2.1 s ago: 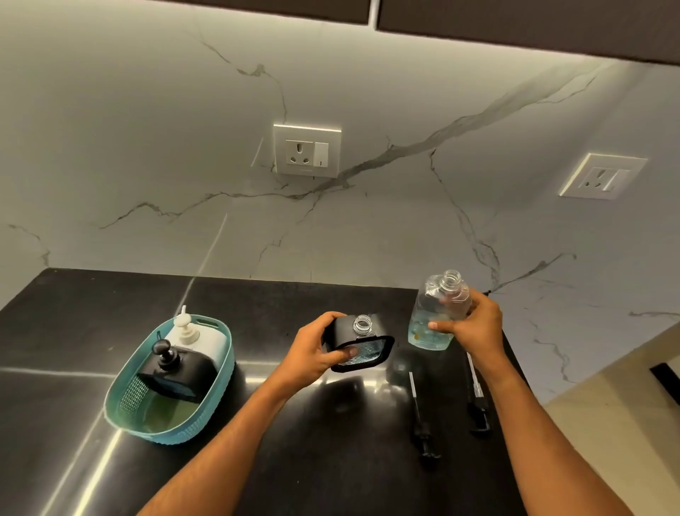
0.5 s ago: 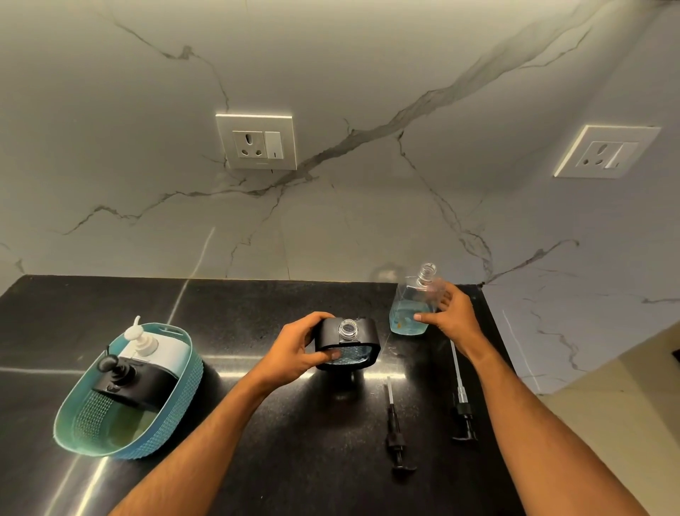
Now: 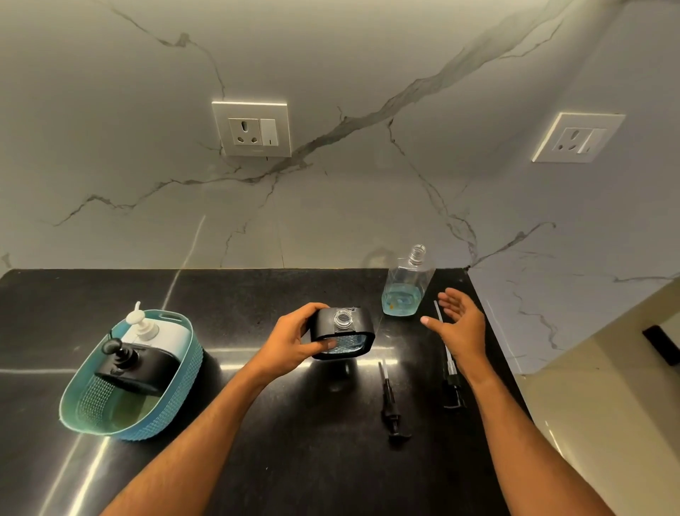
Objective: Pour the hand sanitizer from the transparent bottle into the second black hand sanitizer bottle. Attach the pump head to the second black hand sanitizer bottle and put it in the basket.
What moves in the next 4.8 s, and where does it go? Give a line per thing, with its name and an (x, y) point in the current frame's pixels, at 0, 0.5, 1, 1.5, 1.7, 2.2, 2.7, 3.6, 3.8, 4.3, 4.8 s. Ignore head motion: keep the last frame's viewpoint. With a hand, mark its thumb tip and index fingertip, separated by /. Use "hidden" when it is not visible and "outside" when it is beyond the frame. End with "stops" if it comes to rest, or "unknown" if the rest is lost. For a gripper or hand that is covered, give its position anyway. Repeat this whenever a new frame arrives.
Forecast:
black sanitizer bottle: (342, 334) (334, 365) (335, 388) (329, 386) (327, 380) (326, 376) (323, 380) (319, 377) stops
black pump head with short tube: (391, 412) (391, 412) (390, 405) (385, 366) (376, 360) (366, 360) (341, 361) (331, 358) stops
left hand: (331, 343)/(331, 313) (327, 382)/(322, 351) (327, 405)/(322, 371) (320, 403)/(316, 370) (318, 396)/(314, 364) (319, 391)/(315, 359) (331, 395)/(325, 361) (323, 394)/(317, 361) stops
right hand: (421, 323)/(444, 293) (388, 390)/(404, 368) (381, 423)/(395, 410) (385, 385)/(391, 364) (378, 374)/(379, 350) (356, 369)/(356, 350) (331, 374)/(334, 359) (333, 384)/(332, 350) (332, 381)/(335, 344) (326, 379)/(336, 358) (315, 385)/(334, 350)

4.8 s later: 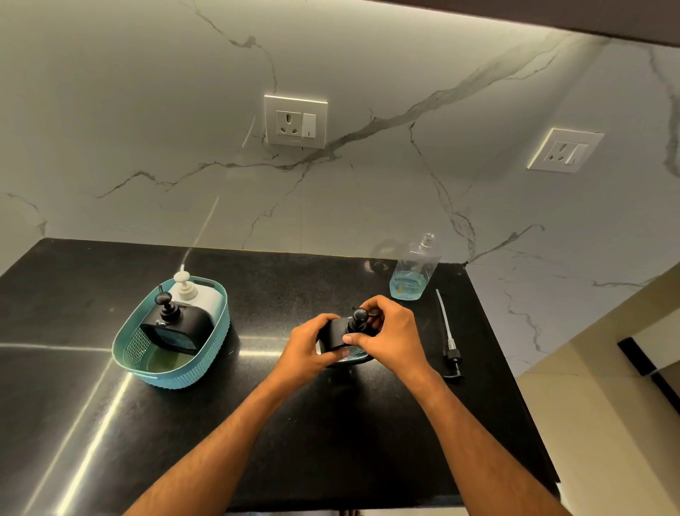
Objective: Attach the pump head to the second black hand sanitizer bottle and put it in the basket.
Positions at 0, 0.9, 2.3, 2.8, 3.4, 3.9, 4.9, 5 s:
black sanitizer bottle: (342, 340) (335, 346) (323, 336) (326, 333) (290, 329) (197, 320) (157, 347) (158, 347)
black pump head with short tube: (358, 321) (352, 329) (339, 317) (333, 313) (296, 308) (202, 291) (159, 328) (159, 328)
left hand: (348, 352)/(343, 324) (342, 360)/(337, 331) (327, 348)/(325, 319) (321, 344)/(321, 313) (278, 336)/(280, 301) (177, 328)/(179, 282) (125, 359)/(140, 318) (129, 362)/(142, 323)
right hand: (343, 340)/(360, 311) (339, 346)/(347, 321) (324, 327)/(338, 314) (338, 347)/(345, 302) (307, 340)/(310, 305) (215, 333)/(220, 300) (158, 366)/(176, 336) (159, 368)/(178, 337)

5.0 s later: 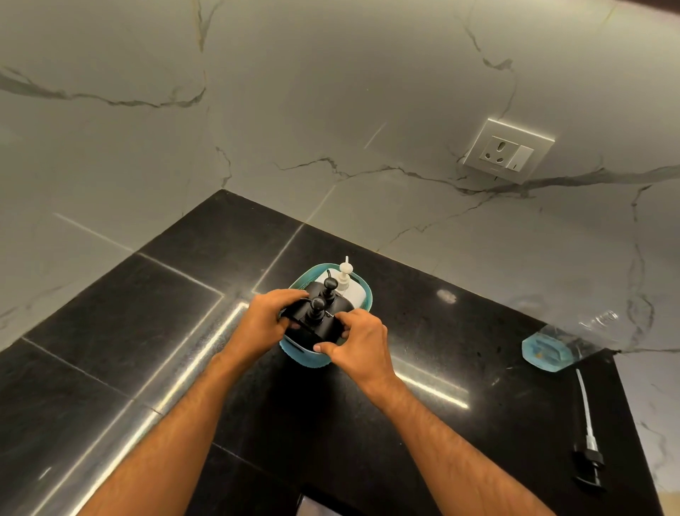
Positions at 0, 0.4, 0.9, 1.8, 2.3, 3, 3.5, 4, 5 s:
black sanitizer bottle: (312, 326) (311, 326) (312, 327) (313, 327) (310, 323) (346, 285) (385, 264) stops
black pump head with short tube: (317, 309) (312, 308) (313, 309) (313, 309) (311, 309) (347, 266) (392, 242) stops
teal plastic basket: (324, 318) (324, 318) (324, 318) (322, 317) (322, 314) (365, 284) (405, 272) stops
left hand: (284, 329)/(303, 298) (288, 328)/(307, 301) (286, 331)/(306, 302) (291, 334)/(279, 307) (302, 346)/(297, 337) (324, 292)/(336, 285) (371, 257)/(379, 248) (367, 256)/(376, 245) (370, 260)/(371, 252)
right hand: (312, 346)/(330, 323) (309, 347)/(330, 318) (314, 350)/(332, 326) (348, 320)/(354, 303) (369, 285)/(365, 280) (415, 285)/(415, 292) (442, 294)/(439, 300) (442, 289)/(437, 294) (438, 288)/(432, 293)

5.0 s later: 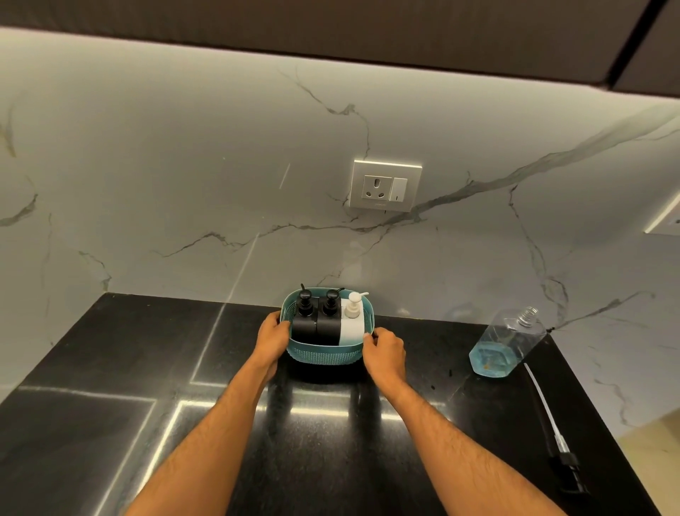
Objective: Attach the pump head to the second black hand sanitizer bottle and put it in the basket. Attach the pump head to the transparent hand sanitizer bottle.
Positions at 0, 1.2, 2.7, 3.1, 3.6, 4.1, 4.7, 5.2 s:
transparent sanitizer bottle: (505, 345) (505, 345) (498, 350) (477, 360) (465, 364) (495, 377) (504, 379) (496, 378)
black pump head with long tube: (565, 452) (569, 444) (614, 352) (641, 312) (639, 307) (543, 325) (539, 328) (527, 327)
left hand: (291, 328)/(291, 317) (498, 371)/(470, 350) (519, 357)/(495, 328) (499, 368)/(472, 336) (484, 372)/(461, 340) (523, 387)/(492, 349) (529, 386)/(503, 350) (520, 385)/(495, 349)
right hand: (369, 335)/(366, 341) (564, 449)/(570, 437) (613, 355)/(637, 347) (643, 315)/(664, 312) (641, 313)/(660, 306) (543, 336)/(553, 321) (526, 337)/(546, 331) (511, 343)/(530, 329)

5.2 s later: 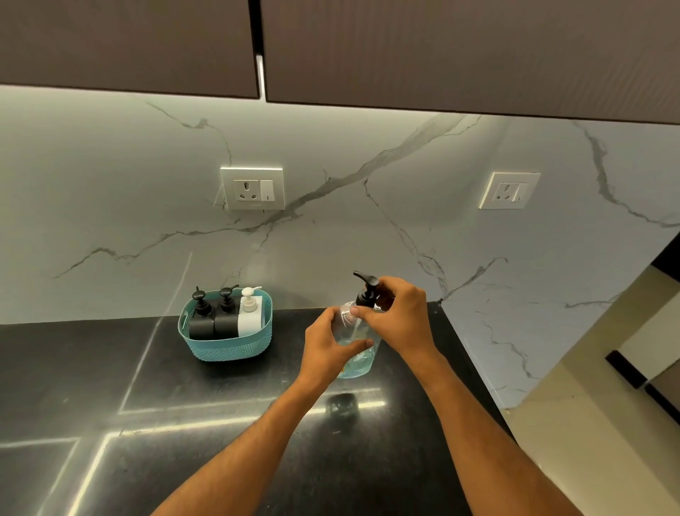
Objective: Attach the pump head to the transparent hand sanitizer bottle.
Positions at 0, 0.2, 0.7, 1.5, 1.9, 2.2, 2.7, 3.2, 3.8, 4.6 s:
transparent sanitizer bottle: (358, 340) (354, 339) (342, 336) (342, 342) (344, 341) (345, 337) (355, 327) (365, 325) (376, 315) (397, 297)
black pump head with long tube: (368, 291) (363, 288) (352, 287) (352, 297) (356, 297) (357, 292) (366, 283) (378, 281) (387, 269) (406, 265)
left hand: (371, 341)/(352, 316) (367, 339)/(349, 314) (355, 336)/(336, 309) (354, 344)/(336, 314) (356, 343)/(338, 313) (358, 339)/(340, 311) (368, 330)/(349, 301) (377, 328)/(360, 301) (387, 314)/(370, 293) (409, 301)/(391, 280)
right hand: (350, 306)/(366, 292) (344, 304)/(364, 289) (340, 306)/(356, 286) (341, 316)/(354, 294) (341, 314)/(358, 297) (343, 309)/(355, 290) (351, 298)/(369, 283) (360, 298)/(383, 283) (372, 281)/(396, 274) (405, 294)/(417, 268)

